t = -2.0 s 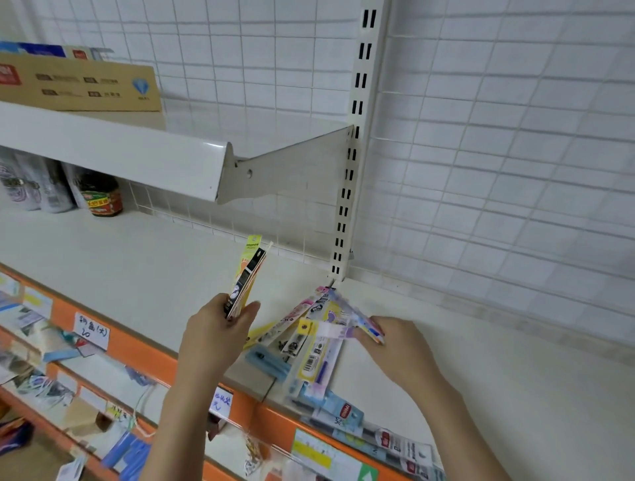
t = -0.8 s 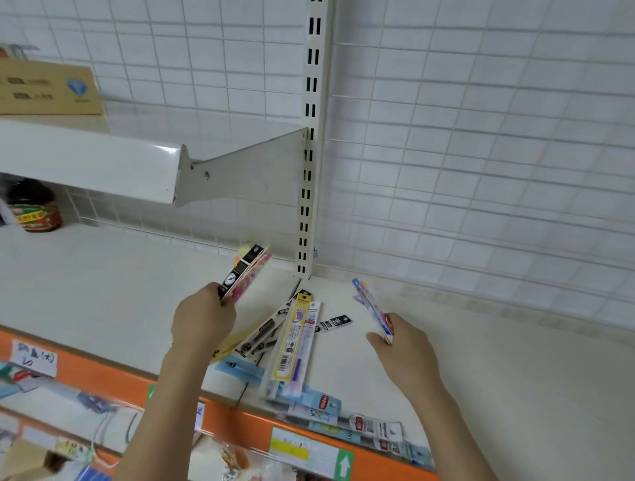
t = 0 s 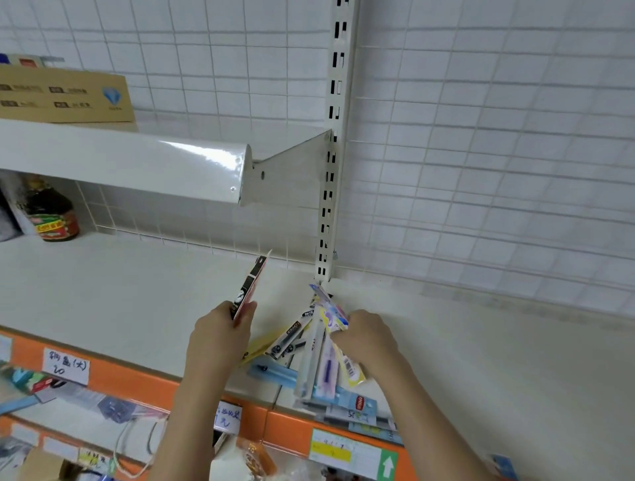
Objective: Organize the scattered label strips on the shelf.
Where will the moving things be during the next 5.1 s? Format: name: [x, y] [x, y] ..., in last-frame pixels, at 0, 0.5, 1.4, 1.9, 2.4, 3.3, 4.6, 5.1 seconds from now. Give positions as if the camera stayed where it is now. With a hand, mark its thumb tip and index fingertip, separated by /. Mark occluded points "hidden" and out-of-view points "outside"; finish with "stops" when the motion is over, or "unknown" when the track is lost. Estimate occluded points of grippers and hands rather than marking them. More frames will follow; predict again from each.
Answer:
bunch of black and pink label strips: [247, 291] [252, 284] [264, 300] [267, 302] [287, 313] [315, 288] [324, 368] [323, 350]
bunch of blue, purple and yellow label strips: [333, 315] [357, 308] [346, 310] [363, 312] [428, 317] [425, 318] [467, 357] [491, 379]
left hand: [247, 299]/[237, 329] [255, 286]/[245, 320] [259, 315]/[249, 321] [261, 320]/[250, 326] [294, 335]/[265, 337] [316, 300]/[301, 306] [314, 396]/[300, 390] [313, 362]/[298, 349]
right hand: [337, 333]/[346, 337] [347, 324]/[368, 337] [329, 328]/[350, 338] [353, 329]/[359, 335] [419, 332]/[422, 337] [415, 336]/[423, 322] [467, 381]/[470, 387] [492, 405]/[497, 406]

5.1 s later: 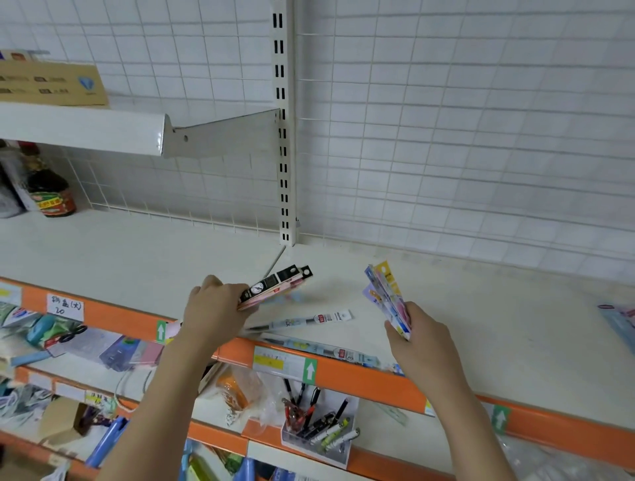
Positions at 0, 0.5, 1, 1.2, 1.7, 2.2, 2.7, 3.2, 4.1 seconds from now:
bunch of black and pink label strips: [268, 290] [304, 307] [298, 284] [316, 293] [342, 323] [343, 303] [321, 255] [382, 265] [577, 296]
bunch of blue, purple and yellow label strips: [391, 303] [419, 330] [419, 328] [417, 328] [431, 331] [449, 324] [461, 289] [602, 314] outside
left hand: [258, 298]/[249, 290] [294, 327]/[285, 318] [278, 301]/[272, 301] [304, 313]/[295, 308] [329, 354]/[316, 342] [329, 318]/[325, 316] [339, 270]/[331, 272] [401, 281]/[391, 286] [620, 321]/[607, 330]
right hand: [389, 322]/[393, 324] [423, 354]/[426, 353] [422, 349]/[425, 350] [418, 349]/[422, 347] [435, 353]/[438, 357] [449, 346]/[452, 352] [457, 298]/[464, 305] [590, 307]/[586, 323] outside

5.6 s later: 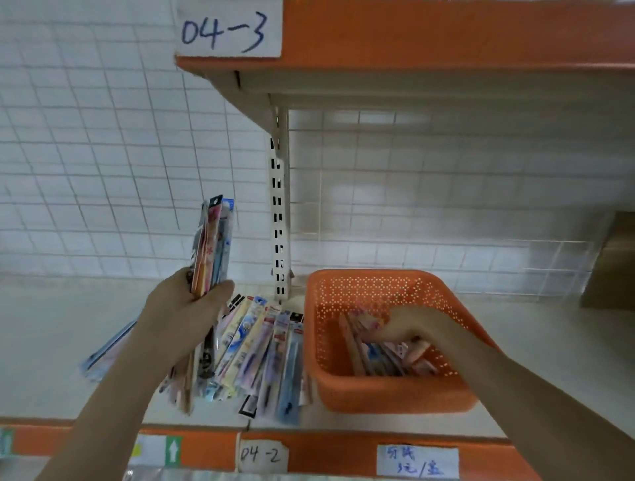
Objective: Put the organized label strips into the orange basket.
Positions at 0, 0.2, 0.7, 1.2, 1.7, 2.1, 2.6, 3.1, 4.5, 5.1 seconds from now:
bunch of black and pink label strips: [206, 273] [276, 253] [348, 305] [342, 327] [343, 336] stops
bunch of white and green label strips: hidden hidden hidden hidden [281, 380] [281, 380] [281, 380] [277, 352] [270, 344] [263, 341]
bunch of pink and blue label strips: [109, 352] [109, 352] [109, 352] [109, 352] [109, 352] [109, 352] [109, 352] [139, 324] [148, 320] [151, 313]
left hand: [230, 278]/[227, 294] [299, 259]/[292, 266] [372, 305]/[350, 303] [362, 323]/[339, 313] [342, 278]/[326, 259] [203, 346]/[211, 351] [118, 358]/[127, 358] [147, 321]/[154, 324] [131, 340]/[112, 331] [133, 334]/[122, 319]
right hand: [360, 334]/[387, 335] [407, 303]/[415, 307] [498, 367]/[492, 362] [486, 372]/[483, 369] [492, 313]/[486, 316] [353, 304]/[348, 308] [247, 316]/[247, 322] [254, 344]/[264, 327] [256, 350]/[269, 312] [252, 345]/[265, 294]

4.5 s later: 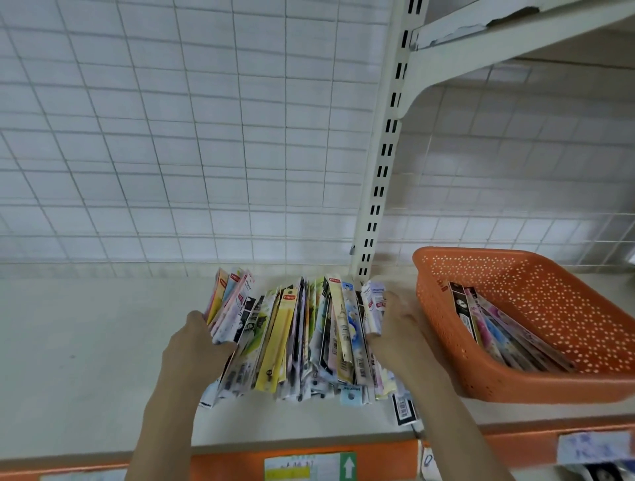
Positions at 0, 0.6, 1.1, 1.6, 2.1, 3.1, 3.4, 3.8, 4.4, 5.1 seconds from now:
bunch of white and green label strips: [378, 332] [382, 332] [432, 269] [510, 273] [551, 277] [565, 333] [565, 333] hidden hidden hidden
bunch of pink and blue label strips: [226, 312] [232, 305] [234, 311] [248, 308] [341, 235] [461, 279] [475, 325] [471, 320] stops
black and white label strip: hidden hidden [198, 312] [181, 352] [181, 352] [181, 352] [181, 352] [181, 352] [181, 352] [250, 322]
left hand: [230, 340]/[207, 331] [238, 334]/[214, 316] [238, 352]/[214, 323] [237, 341]/[228, 320] [356, 283]/[345, 246] [493, 306]/[475, 247] [504, 319]/[483, 322] [437, 315]/[439, 321] [177, 382]/[180, 385] [268, 315]/[241, 340]
right hand: [373, 341]/[376, 298] [374, 336]/[377, 279] [421, 252]/[433, 198] [501, 258]/[520, 208] [534, 265]/[555, 216] [596, 307]/[581, 303] [591, 311]/[574, 306] [538, 310]/[518, 303] [371, 331]/[365, 341] [393, 343]/[390, 354]

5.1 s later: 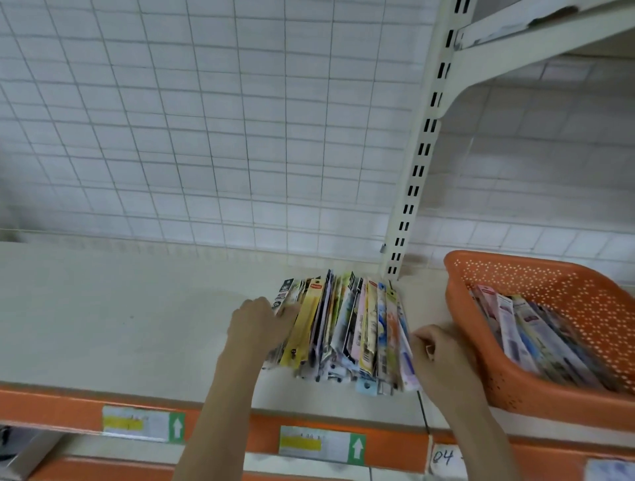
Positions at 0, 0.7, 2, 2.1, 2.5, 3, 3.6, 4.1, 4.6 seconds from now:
bunch of yellow label strips: [301, 322] [291, 310] [253, 292] [255, 290] [299, 265] [403, 238] [546, 248] [540, 332] [547, 335]
bunch of cream and blue label strips: [377, 332] [377, 332] [388, 305] [394, 292] [437, 270] [602, 292] [604, 353] stops
left hand: [296, 301]/[270, 321] [290, 327]/[284, 325] [258, 315]/[245, 310] [259, 315]/[246, 311] [305, 293]/[292, 283] [415, 266]/[399, 253] [565, 275]/[544, 272] [567, 324]/[544, 323] [414, 301]/[402, 301]
right hand: [415, 342]/[411, 352] [404, 324]/[408, 326] [383, 321]/[391, 273] [387, 311]/[395, 260] [428, 276]/[435, 221] [587, 305]/[608, 248] [628, 321]/[625, 319] outside [546, 305]/[531, 304]

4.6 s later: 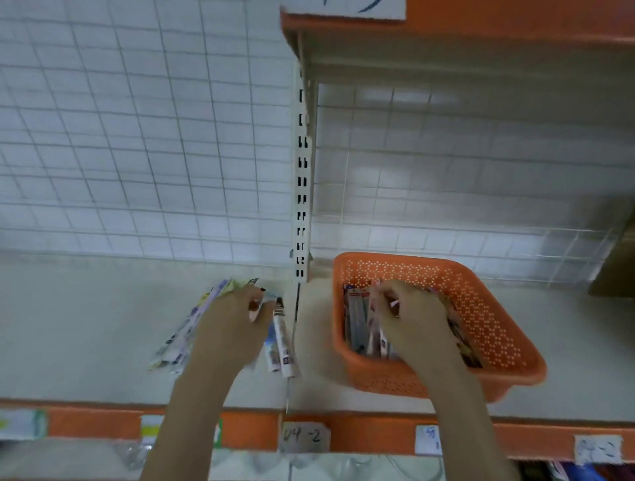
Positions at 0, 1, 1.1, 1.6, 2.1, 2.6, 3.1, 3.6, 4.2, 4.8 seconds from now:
bunch of yellow label strips: [405, 322] [418, 327] stops
bunch of purple and green label strips: [190, 325] [216, 317] [215, 314] [204, 304] [150, 295] [151, 290] [167, 283] [204, 306] [200, 310] [231, 247]
bunch of pink, white and light blue label strips: [276, 337] [276, 337] [276, 337] [253, 334] [238, 330] [255, 319] [256, 307] [261, 315] [266, 307] [393, 226]
left hand: [269, 294]/[265, 295] [214, 328]/[186, 318] [207, 333]/[190, 321] [198, 328]/[183, 322] [135, 316]/[125, 306] [131, 318]/[123, 301] [146, 315]/[146, 293] [174, 336]/[175, 306] [180, 338]/[173, 318] [226, 284]/[222, 259]
right hand: [377, 291]/[370, 292] [294, 330]/[290, 332] [292, 331]/[289, 331] [271, 323]/[273, 313] [192, 324]/[250, 303] [240, 338]/[256, 299] [249, 322]/[260, 285] [261, 345]/[267, 310] [261, 330]/[275, 315] [378, 241]/[383, 224]

